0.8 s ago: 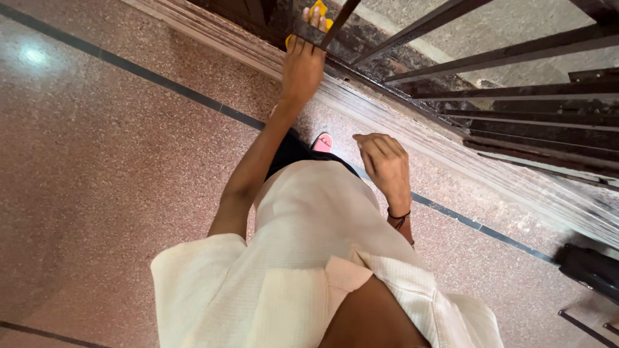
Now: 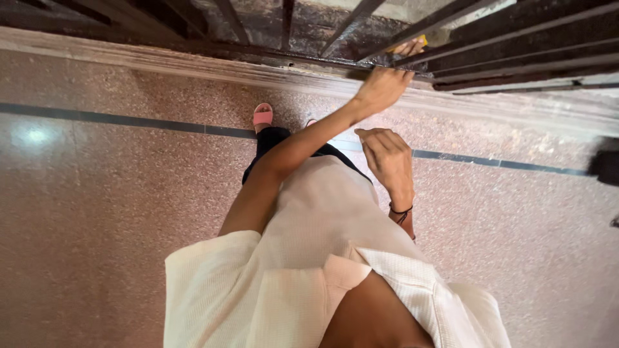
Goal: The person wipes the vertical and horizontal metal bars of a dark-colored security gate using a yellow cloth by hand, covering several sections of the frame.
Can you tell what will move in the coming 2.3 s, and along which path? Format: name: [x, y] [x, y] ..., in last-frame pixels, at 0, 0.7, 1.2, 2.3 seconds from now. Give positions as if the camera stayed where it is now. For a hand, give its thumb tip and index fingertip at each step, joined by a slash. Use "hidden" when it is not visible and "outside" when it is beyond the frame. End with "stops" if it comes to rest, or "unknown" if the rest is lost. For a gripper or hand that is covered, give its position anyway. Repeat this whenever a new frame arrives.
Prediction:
yellow cloth: [410, 44] [278, 22] [311, 59] [263, 28]
left hand: [403, 74]/[411, 55] [285, 57]/[277, 40] [306, 74]/[320, 59] [267, 67]/[263, 37]
right hand: [364, 141]/[359, 133] [356, 140]/[349, 134] [354, 144]/[349, 140] [351, 145]/[345, 141]

